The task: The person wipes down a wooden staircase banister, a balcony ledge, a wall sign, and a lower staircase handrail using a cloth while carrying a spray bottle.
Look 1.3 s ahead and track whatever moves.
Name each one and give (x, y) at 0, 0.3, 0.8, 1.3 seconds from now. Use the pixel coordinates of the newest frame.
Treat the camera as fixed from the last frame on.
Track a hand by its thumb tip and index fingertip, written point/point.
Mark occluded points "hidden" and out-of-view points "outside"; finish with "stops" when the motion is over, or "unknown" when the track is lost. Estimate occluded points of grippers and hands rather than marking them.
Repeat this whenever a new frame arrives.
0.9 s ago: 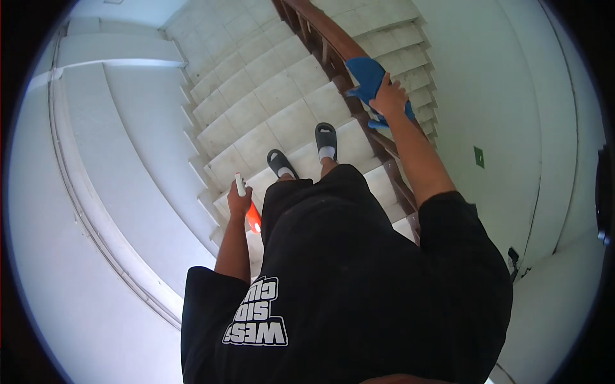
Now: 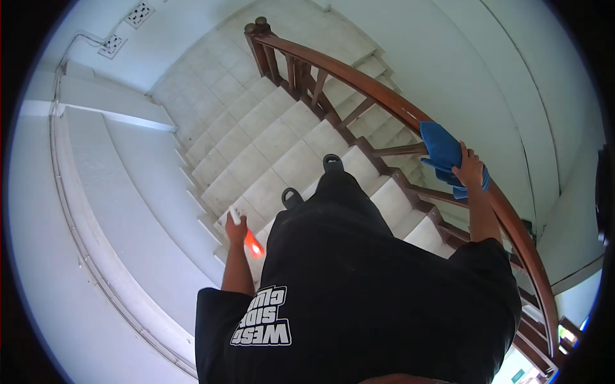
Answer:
blue cleaning cloth: (448, 156) (446, 156) (425, 138) (417, 128)
orange spray bottle with white nozzle: (248, 237) (231, 268) (233, 192) (274, 115)
left hand: (243, 216)/(234, 208) (226, 247)/(217, 244) (233, 174)/(227, 171) (282, 101)/(279, 93)
right hand: (457, 169)/(463, 140) (448, 160)/(455, 134) (421, 135)/(430, 114) (408, 127)/(411, 99)

